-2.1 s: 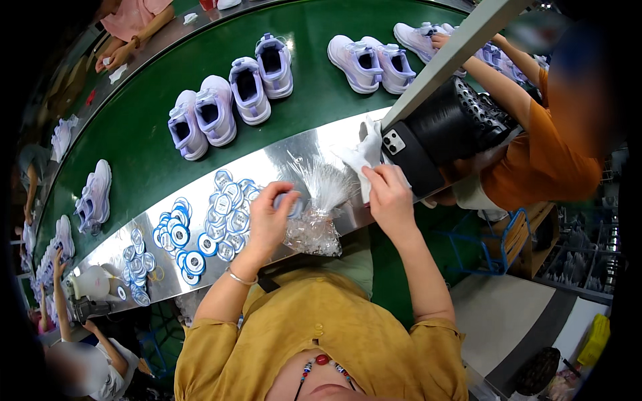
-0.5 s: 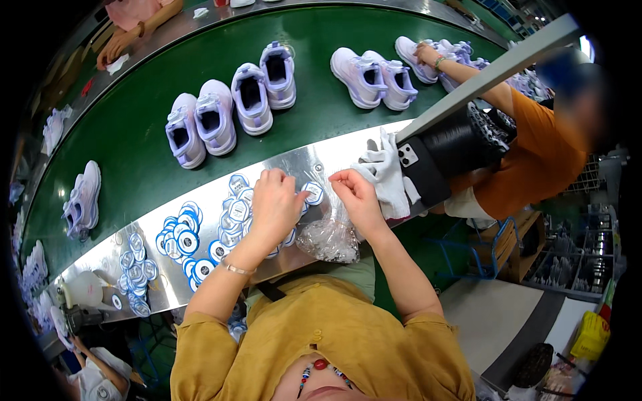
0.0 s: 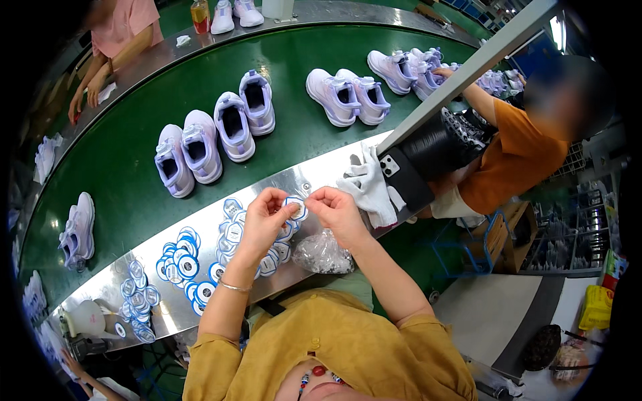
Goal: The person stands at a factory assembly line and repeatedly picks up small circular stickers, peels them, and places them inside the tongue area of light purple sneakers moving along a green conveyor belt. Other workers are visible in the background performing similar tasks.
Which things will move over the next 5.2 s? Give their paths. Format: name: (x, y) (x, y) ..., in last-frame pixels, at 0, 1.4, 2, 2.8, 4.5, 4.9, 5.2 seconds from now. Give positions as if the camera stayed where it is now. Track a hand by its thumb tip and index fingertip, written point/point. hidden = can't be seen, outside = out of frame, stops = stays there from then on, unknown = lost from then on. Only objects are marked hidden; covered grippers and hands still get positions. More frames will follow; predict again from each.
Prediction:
round pale blue and white tag: (294, 209) (257, 231) (245, 247) hidden hidden hidden hidden
round blue-rimmed tag with black center: hidden hidden (194, 263) (207, 223) hidden (159, 215) (154, 214)
thin clear plastic tag fastener: (306, 202) (255, 221) (235, 241) (221, 219) (177, 207) (158, 208) (151, 209)
left hand: (295, 204)/(288, 202) (254, 221)/(257, 221) (197, 263)/(184, 257) (199, 219)/(201, 211) (161, 212)/(161, 208) (151, 205)/(154, 204) (140, 211)/(141, 209)
right hand: (309, 201)/(309, 203) (262, 228)/(260, 220) (235, 244)/(239, 244) (224, 220)/(229, 219) (183, 212)/(186, 213) (166, 207)/(169, 205) (162, 208)/(162, 204)

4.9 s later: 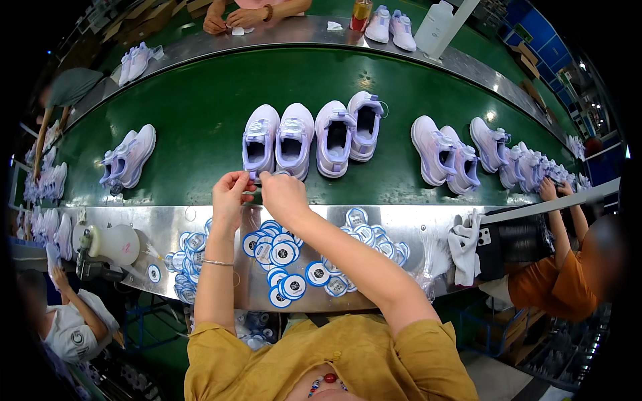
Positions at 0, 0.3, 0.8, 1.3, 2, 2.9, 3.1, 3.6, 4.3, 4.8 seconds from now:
light purple sneaker: (333, 138) (333, 138) (333, 138) (333, 138) (333, 138) (333, 138) (333, 138) (357, 138) (403, 156) (401, 157)
light purple sneaker: (363, 125) (363, 125) (363, 125) (363, 125) (363, 125) (363, 125) (363, 125) (394, 149) (452, 141) (452, 141)
round blue-rimmed tag with black center: (252, 187) (249, 184) (260, 177) (258, 180) (255, 177) (235, 173) (241, 172) (261, 171) stops
thin clear plastic tag fastener: (254, 180) (247, 178) (241, 156) (229, 161) (225, 156) (221, 169) hidden hidden hidden hidden
left hand: (247, 174)/(250, 174) (233, 174)/(235, 172) (235, 160)/(238, 156) (224, 165)/(226, 161) (218, 171)/(215, 155) (220, 175)/(216, 158) (221, 175)/(210, 151) (356, 171)/(356, 161) (391, 156)/(388, 137) (389, 161)/(392, 150)
right hand: (265, 184)/(268, 183) (261, 183)/(262, 179) (254, 164)/(250, 162) (233, 163)/(233, 159) (227, 168)/(227, 159) (225, 171)/(224, 163) (280, 163)/(277, 155) (378, 177)/(386, 173) (411, 160)/(419, 148) (407, 168)/(410, 158)

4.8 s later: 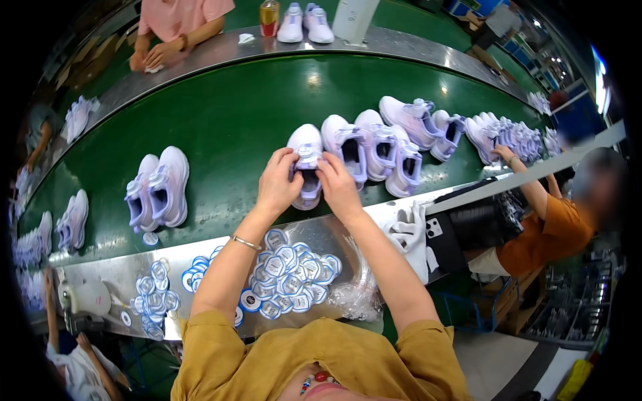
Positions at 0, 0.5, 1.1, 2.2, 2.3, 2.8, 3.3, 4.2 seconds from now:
light purple sneaker: (306, 165) (304, 167) (295, 171) (286, 170) (285, 170) (278, 172) (275, 171) (263, 173)
left hand: (297, 172)/(298, 159) (303, 176)/(315, 164) (291, 181)/(298, 171) (281, 187)/(286, 175) (281, 187)/(284, 176) (270, 181)/(268, 170) (258, 179)/(255, 165) (256, 186)/(259, 178)
right hand: (320, 174)/(321, 162) (322, 155)/(318, 150) (300, 160)/(292, 150) (285, 167)/(277, 147) (289, 164)/(279, 142) (275, 166)/(270, 147) (265, 169)/(267, 161) (266, 175)/(263, 159)

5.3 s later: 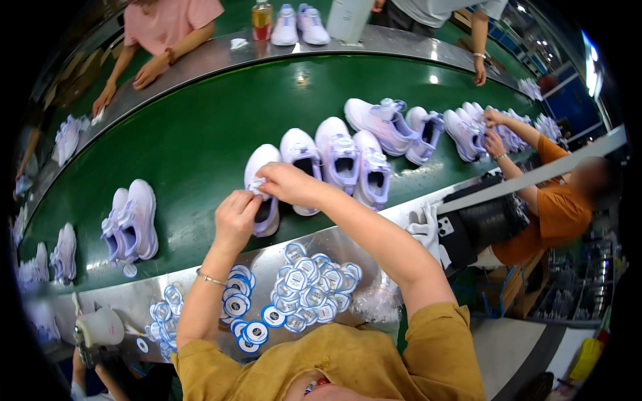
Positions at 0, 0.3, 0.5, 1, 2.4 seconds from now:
light purple sneaker: (301, 163) (301, 163) (301, 163) (297, 169) (305, 200)
light purple sneaker: (337, 154) (337, 154) (337, 154) (347, 152) (357, 140)
light purple sneaker: (372, 169) (372, 169) (372, 169) (382, 148) (389, 148)
left hand: (256, 207)/(258, 198) (249, 203)/(252, 195) (259, 209)/(262, 194) (307, 201)/(311, 184) (291, 190)/(297, 181)
right hand: (261, 188)/(258, 178) (254, 189)/(252, 178) (312, 190)/(315, 172) (350, 178)/(357, 168) (295, 178)/(296, 169)

